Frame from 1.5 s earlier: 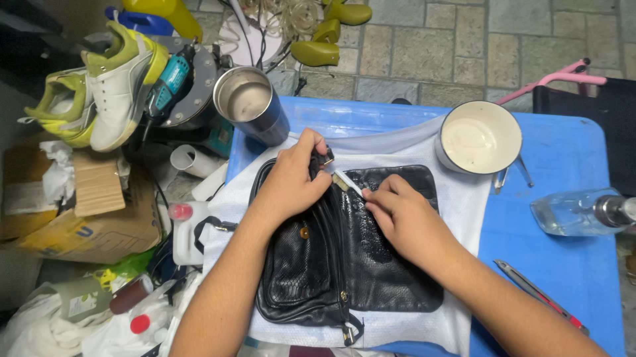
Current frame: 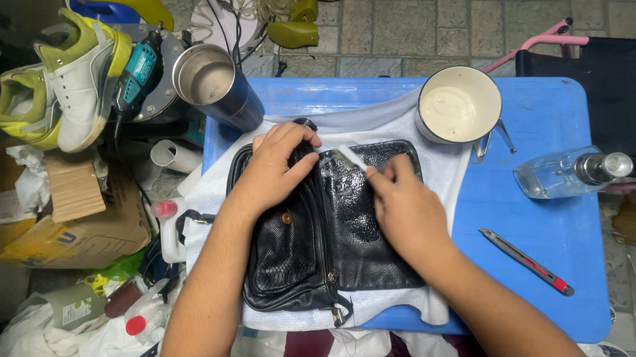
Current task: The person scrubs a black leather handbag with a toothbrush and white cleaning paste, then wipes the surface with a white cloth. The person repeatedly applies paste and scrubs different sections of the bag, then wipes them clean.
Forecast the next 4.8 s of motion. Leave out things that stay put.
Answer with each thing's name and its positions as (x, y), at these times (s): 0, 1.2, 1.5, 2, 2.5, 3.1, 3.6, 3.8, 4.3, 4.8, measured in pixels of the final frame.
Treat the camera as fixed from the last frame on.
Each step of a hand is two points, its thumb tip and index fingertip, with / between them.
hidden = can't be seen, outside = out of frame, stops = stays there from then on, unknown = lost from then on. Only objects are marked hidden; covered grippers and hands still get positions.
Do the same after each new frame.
white toothbrush: (358, 162) (476, 150) (465, 113) (408, 170) (425, 219) (433, 192) (443, 211) (427, 159) (428, 263) (443, 260)
left hand: (316, 160)/(314, 146) (320, 163)/(321, 145) (320, 168)/(323, 156) (311, 167)/(319, 154) stops
right hand: (372, 184)/(368, 174) (498, 189)/(494, 169) (488, 128)/(485, 117) (432, 195)/(421, 178) (454, 235)/(446, 223) (462, 215)/(453, 201) (475, 240)/(459, 215) (447, 194)/(439, 171) (462, 274)/(442, 252) (471, 288)/(470, 278)

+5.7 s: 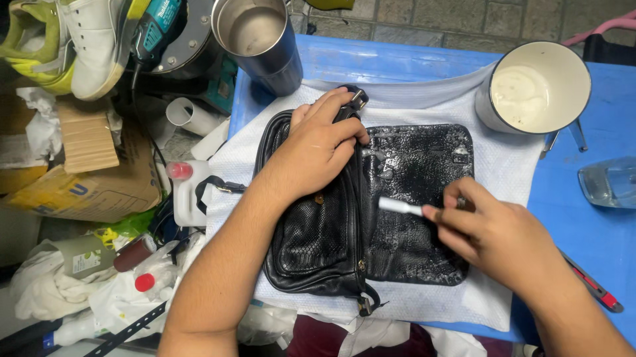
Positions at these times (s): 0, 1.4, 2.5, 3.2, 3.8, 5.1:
white toothbrush: (408, 208) (559, 94) (373, 162) (392, 258) (379, 251) (367, 247)
black leather handbag: (362, 202) (363, 199) (358, 206) (360, 203) (349, 205) (349, 205)
left hand: (350, 144)/(361, 142) (368, 168)/(365, 151) (346, 159)/(346, 130) (347, 161)/(353, 155) (345, 205)/(342, 159) (342, 204)/(354, 165)
right hand: (429, 235)/(420, 219) (581, 124)/(588, 115) (385, 197)/(383, 183) (418, 280)/(411, 264) (399, 284)/(393, 264) (393, 276)/(387, 262)

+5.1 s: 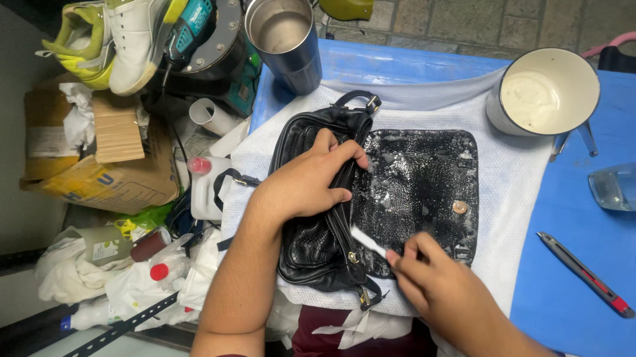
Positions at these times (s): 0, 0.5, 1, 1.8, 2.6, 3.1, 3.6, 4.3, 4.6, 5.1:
white toothbrush: (374, 246) (402, 264) (456, 236) (546, 103) (455, 221) (471, 270) (412, 166) (390, 169) (474, 174) (419, 248)
left hand: (350, 201)/(363, 164) (346, 200)/(362, 164) (347, 199)/(362, 167) (355, 198)/(359, 162) (349, 199)/(355, 162) (347, 194)/(352, 160) (347, 194)/(351, 164) (347, 194)/(344, 160) stops
right hand: (399, 276)/(394, 262) (432, 289)/(427, 273) (471, 267)/(462, 250) (574, 121)/(576, 108) (471, 259)/(460, 239) (497, 294)/(484, 276) (433, 201)/(428, 186) (414, 214)/(407, 195) (485, 219)/(482, 201) (447, 256)/(443, 244)

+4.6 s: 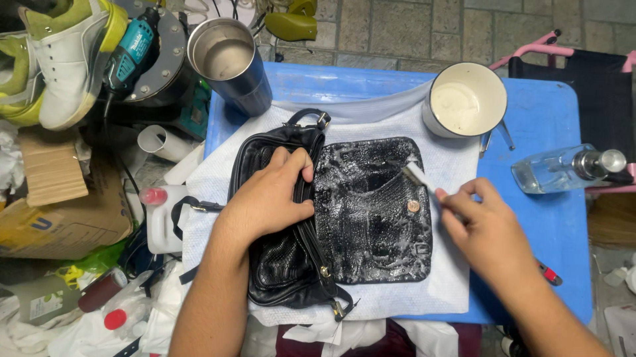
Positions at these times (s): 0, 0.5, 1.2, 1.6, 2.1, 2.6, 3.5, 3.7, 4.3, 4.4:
white toothbrush: (423, 180) (383, 255) (332, 212) (327, 207) (332, 172) (328, 229) (350, 297) (353, 289) (358, 301) (377, 298)
black leather handbag: (322, 214) (322, 215) (323, 215) (321, 214) (325, 217) (324, 216) (326, 218) (328, 218) (329, 217) (333, 221)
left hand: (311, 208)/(303, 176) (310, 209)/(305, 176) (305, 208)/(307, 176) (304, 206)/(307, 174) (307, 210)/(305, 176) (307, 212)/(308, 176) (301, 210)/(311, 179) (301, 209)/(313, 178) (311, 206)/(317, 183) (325, 210)/(316, 186)
right hand: (438, 220)/(433, 204) (408, 259)/(404, 248) (351, 241)/(343, 213) (347, 245)/(339, 223) (340, 189)/(341, 181) (342, 255)/(340, 241) (370, 320)/(360, 304) (369, 307)/(355, 298) (388, 326)/(372, 304) (409, 323)/(392, 302)

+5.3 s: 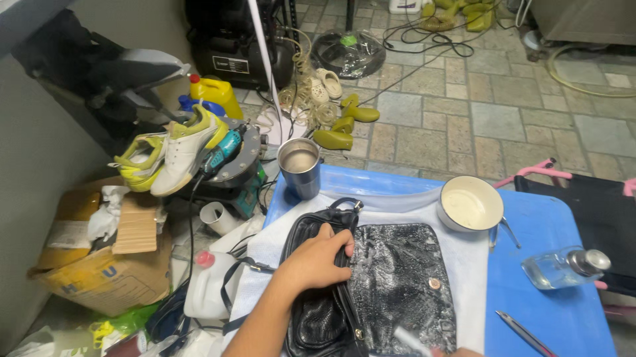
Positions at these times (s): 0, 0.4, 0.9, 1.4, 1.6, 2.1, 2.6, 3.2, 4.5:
white toothbrush: (416, 344) (409, 353) (428, 338) (429, 320) (451, 310) (422, 317) (387, 330) (441, 296) (375, 322)
black leather handbag: (358, 283) (352, 286) (350, 282) (352, 281) (348, 282) stops
left hand: (347, 276)/(346, 253) (342, 275)/(341, 252) (342, 275)/(338, 253) stops
right hand: (444, 341)/(455, 356) outside/(448, 356) outside/(441, 354) (454, 352)/(448, 334) outside/(458, 344) (435, 347)/(433, 334) (416, 341)/(418, 339) (470, 336)/(460, 316) (410, 348)/(387, 325)

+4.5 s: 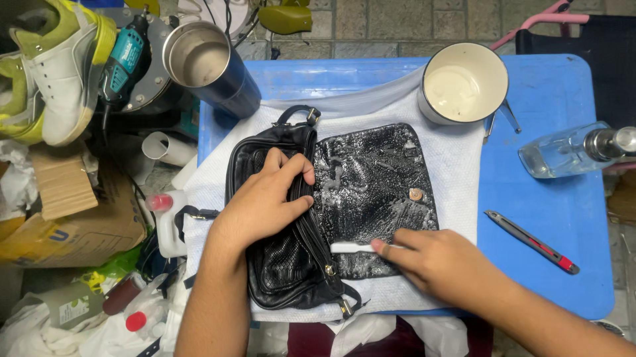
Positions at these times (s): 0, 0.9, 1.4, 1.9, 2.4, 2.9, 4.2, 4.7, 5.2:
white toothbrush: (358, 247) (427, 200) (451, 255) (416, 145) (392, 158) (426, 156) (351, 207) (358, 235) (382, 198)
left hand: (309, 203)/(306, 178) (308, 201)/(307, 177) (306, 200)/(305, 175) (306, 204)/(306, 176) (305, 206)/(304, 177) (304, 203)/(303, 176) (303, 209)/(303, 160) stops
right hand: (398, 270)/(372, 250) (456, 224)/(447, 210) (474, 282)/(470, 263) (426, 168)/(427, 158) (412, 188)/(409, 169) (440, 185)/(441, 175) (381, 232)/(368, 209) (391, 261)/(373, 238) (393, 229)/(386, 205)

